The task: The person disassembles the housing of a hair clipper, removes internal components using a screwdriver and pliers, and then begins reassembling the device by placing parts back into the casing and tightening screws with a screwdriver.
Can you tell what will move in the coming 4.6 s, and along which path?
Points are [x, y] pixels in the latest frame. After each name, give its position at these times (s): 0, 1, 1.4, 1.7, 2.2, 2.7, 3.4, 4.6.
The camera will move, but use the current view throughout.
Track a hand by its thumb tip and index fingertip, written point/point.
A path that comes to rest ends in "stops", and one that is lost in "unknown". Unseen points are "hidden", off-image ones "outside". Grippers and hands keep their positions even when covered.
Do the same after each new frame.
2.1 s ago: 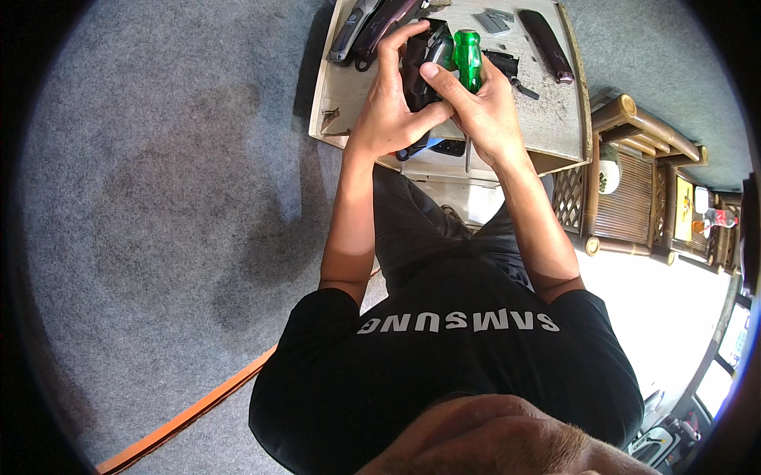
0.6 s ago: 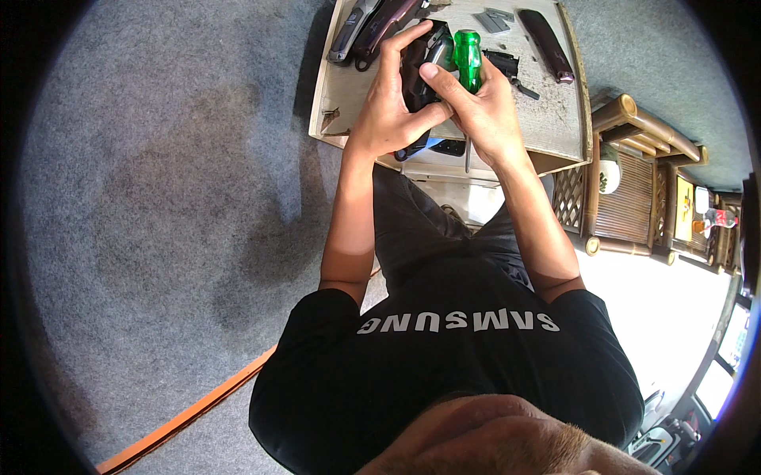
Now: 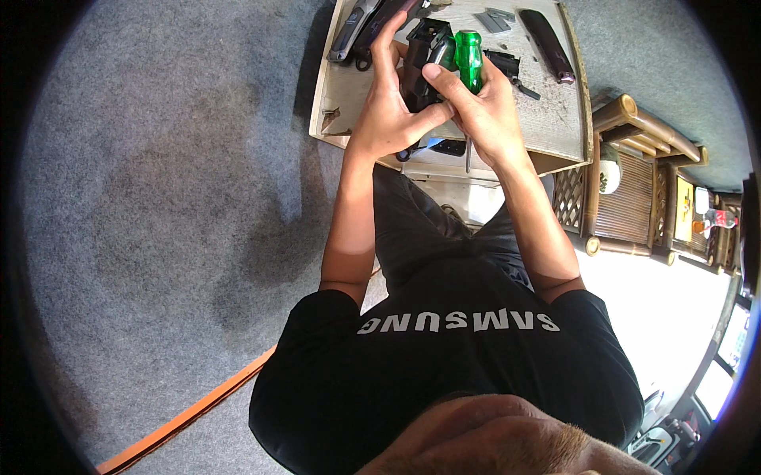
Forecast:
left hand: [450, 110]/[403, 16] [395, 60]/[426, 58] [399, 62]/[421, 55] [393, 64]/[422, 54] [391, 70]/[417, 53] [386, 67]/[418, 55] [387, 73]/[417, 54] [390, 78]/[419, 54]
right hand: [427, 74]/[438, 72] [436, 61]/[445, 62] [432, 68]/[445, 60] [431, 68]/[446, 63] [430, 70]/[445, 68] [433, 70]/[446, 66] [432, 72]/[445, 66] [443, 66]/[444, 65]

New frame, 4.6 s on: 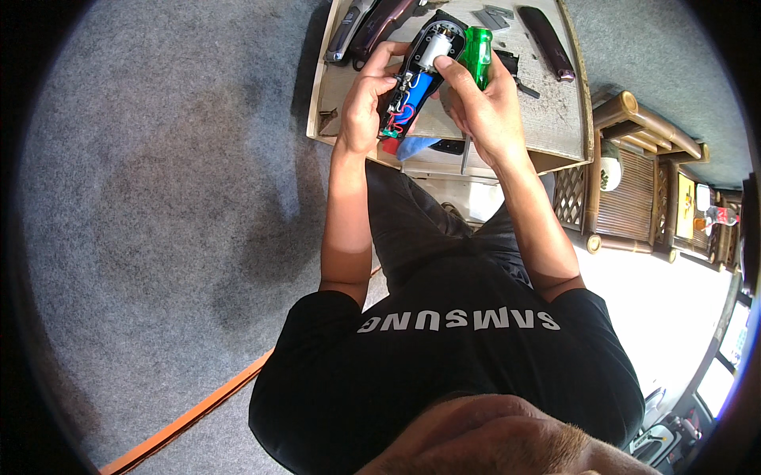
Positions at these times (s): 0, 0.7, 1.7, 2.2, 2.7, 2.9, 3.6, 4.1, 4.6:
black hair clipper: [420, 76] [419, 76] [419, 77] [420, 77] [418, 78] [419, 78] [420, 76] [389, 74] [388, 73]
green-handled screwdriver: [477, 70] [476, 70] [477, 71] [477, 71] [474, 71] [475, 71] [477, 69] [478, 68] [534, 62]
left hand: [387, 77]/[416, 53] [386, 79]/[416, 54] [389, 77]/[413, 51] [388, 77]/[412, 50] [389, 69]/[412, 53] [387, 70]/[412, 53] [384, 66]/[416, 51] [378, 48]/[404, 48] [384, 42]/[401, 45]
right hand: [441, 64]/[442, 64] [440, 65]/[442, 62] [440, 66]/[444, 65] [440, 66]/[443, 64] [437, 67]/[442, 65] [437, 67]/[441, 63] [440, 65]/[443, 66] [445, 59]/[445, 44] [510, 60]/[516, 62]

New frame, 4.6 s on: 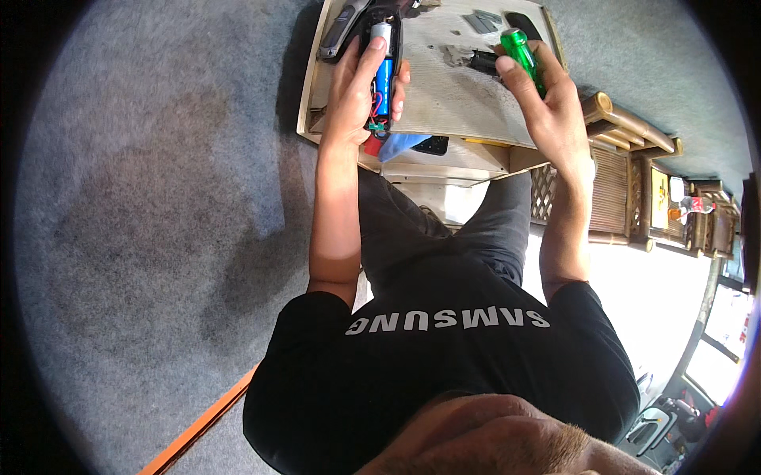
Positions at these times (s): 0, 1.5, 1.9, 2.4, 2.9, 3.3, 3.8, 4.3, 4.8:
black hair clipper: [383, 71] [406, 79] [410, 87] [413, 85] [414, 84] [414, 85] [405, 86] [402, 86] [408, 75]
green-handled screwdriver: [526, 64] [475, 50] [468, 46] [468, 50] [474, 44] [471, 53] [467, 75] [455, 98] [458, 69]
black plastic motor cover: [484, 62] [436, 67] [426, 52] [428, 48] [434, 45] [432, 47] [423, 65] [413, 74] [420, 39]
left hand: [382, 40]/[395, 45] [401, 49]/[421, 53] [425, 64]/[428, 63] [419, 62]/[429, 63] [416, 57]/[426, 63] [421, 61]/[428, 62] [406, 50]/[421, 59] [398, 46]/[417, 56] [390, 52]/[412, 36]
right hand: [504, 61]/[507, 64] [433, 68]/[450, 50] [434, 60]/[449, 35] [426, 58]/[459, 45] [435, 54]/[449, 36] [431, 59]/[453, 41] [431, 86]/[438, 44] [431, 104]/[439, 67] [419, 66]/[458, 56]

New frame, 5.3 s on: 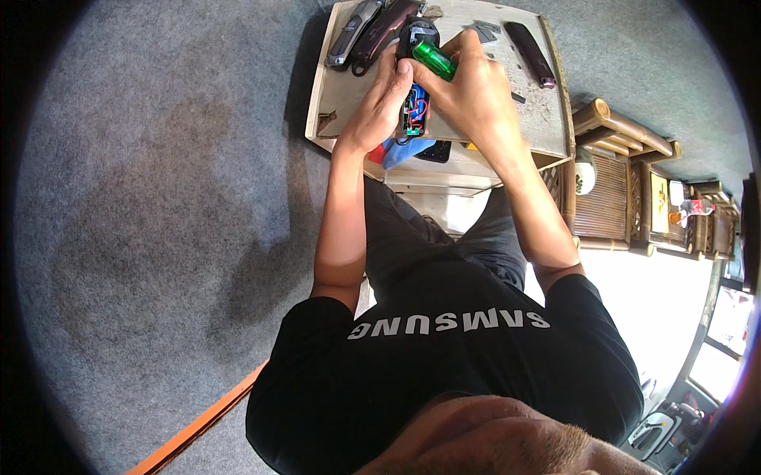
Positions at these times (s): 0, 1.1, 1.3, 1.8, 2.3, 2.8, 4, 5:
black hair clipper: [415, 87] [407, 87] [401, 83] [398, 87] [405, 94] [414, 103] [395, 95] [384, 97]
green-handled screwdriver: [442, 67] [469, 74] [468, 80] [456, 91] stops
black plastic motor cover: [416, 45] [413, 53] [405, 48] [401, 52] [413, 64] [428, 74] [402, 66] [384, 66]
left hand: [402, 61]/[420, 53] [409, 62]/[420, 62] [398, 56]/[414, 59] [395, 53]/[411, 54] [409, 65]/[420, 66] [427, 83]/[428, 81] [385, 54]/[416, 83] [366, 44]/[403, 73]
right hand: [410, 66]/[453, 58] [438, 71]/[450, 77] [445, 76]/[452, 79] [440, 94]/[439, 58] [439, 83]/[434, 62] [430, 89]/[441, 86] [436, 95]/[431, 78] [434, 97]/[432, 72]

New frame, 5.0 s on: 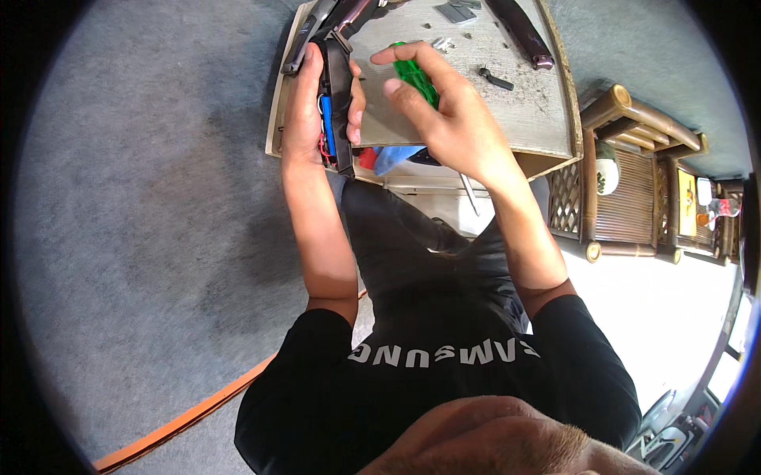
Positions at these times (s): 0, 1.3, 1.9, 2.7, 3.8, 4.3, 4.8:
black hair clipper: [334, 102] [352, 114] [357, 117] [341, 105] [335, 92] [336, 89] [363, 98]
green-handled screwdriver: [422, 87] [494, 42] [475, 38] [553, 40] [542, 59] [526, 48] [432, 65]
black plastic motor cover: [329, 67] hidden hidden hidden [321, 58] [328, 52] [367, 59]
left hand: [300, 47]/[358, 71] [367, 64]/[365, 60] [382, 67]/[375, 72] [305, 60]/[360, 46] [301, 61]/[341, 52] [303, 52]/[341, 44] [373, 79]/[363, 36]
right hand: [388, 94]/[386, 64] [472, 42]/[473, 25] [457, 42]/[472, 31] [522, 32]/[521, 18] [518, 46]/[522, 46] [506, 40]/[519, 38] [397, 60]/[411, 50]

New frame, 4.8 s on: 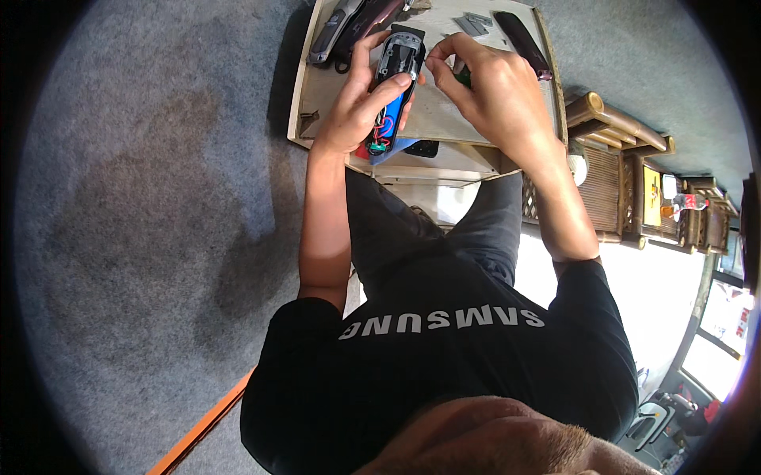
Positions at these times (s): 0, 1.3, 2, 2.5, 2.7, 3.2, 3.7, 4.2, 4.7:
black hair clipper: [394, 95] [390, 99] [384, 107] [383, 106] [385, 106] [390, 108] stops
green-handled screwdriver: [465, 77] [452, 79] [608, 115] [589, 89] [589, 81] [547, 121] [526, 119] [511, 128] [486, 80]
black plastic motor cover: [401, 61] [398, 64] [391, 72] [391, 72] [392, 72] [397, 71] stops
left hand: [408, 80]/[396, 38] [408, 83]/[398, 48] [401, 82]/[399, 64] [400, 84]/[397, 65] [402, 83]/[398, 65] [407, 81]/[402, 60] stops
right hand: [438, 69]/[448, 61] [423, 71]/[439, 72] [689, 91]/[642, 101] [587, 51]/[577, 51] [567, 79]/[569, 87] [504, 108]/[511, 89] [475, 112]/[484, 93] [464, 123]/[477, 100] [428, 88]/[449, 57]

